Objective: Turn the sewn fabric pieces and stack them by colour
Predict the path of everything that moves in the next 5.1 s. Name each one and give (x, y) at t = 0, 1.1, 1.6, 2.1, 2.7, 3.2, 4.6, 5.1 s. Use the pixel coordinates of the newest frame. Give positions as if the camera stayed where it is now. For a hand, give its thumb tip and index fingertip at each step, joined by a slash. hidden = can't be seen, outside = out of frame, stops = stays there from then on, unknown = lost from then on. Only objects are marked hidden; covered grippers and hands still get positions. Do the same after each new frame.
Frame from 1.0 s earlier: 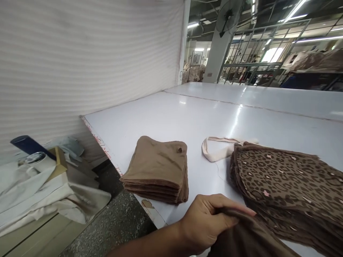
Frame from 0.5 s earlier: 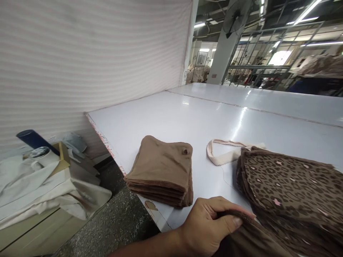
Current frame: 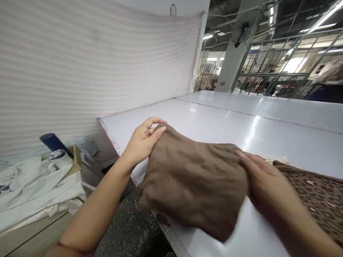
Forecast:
plain brown fabric piece: (194, 182) (179, 168) (177, 173) stops
leopard-print fabric piece: (319, 196) (319, 196) hidden hidden hidden outside hidden outside
left hand: (167, 130)/(166, 127) (176, 180)/(182, 158) (317, 245)/outside outside/(260, 247) outside outside unknown

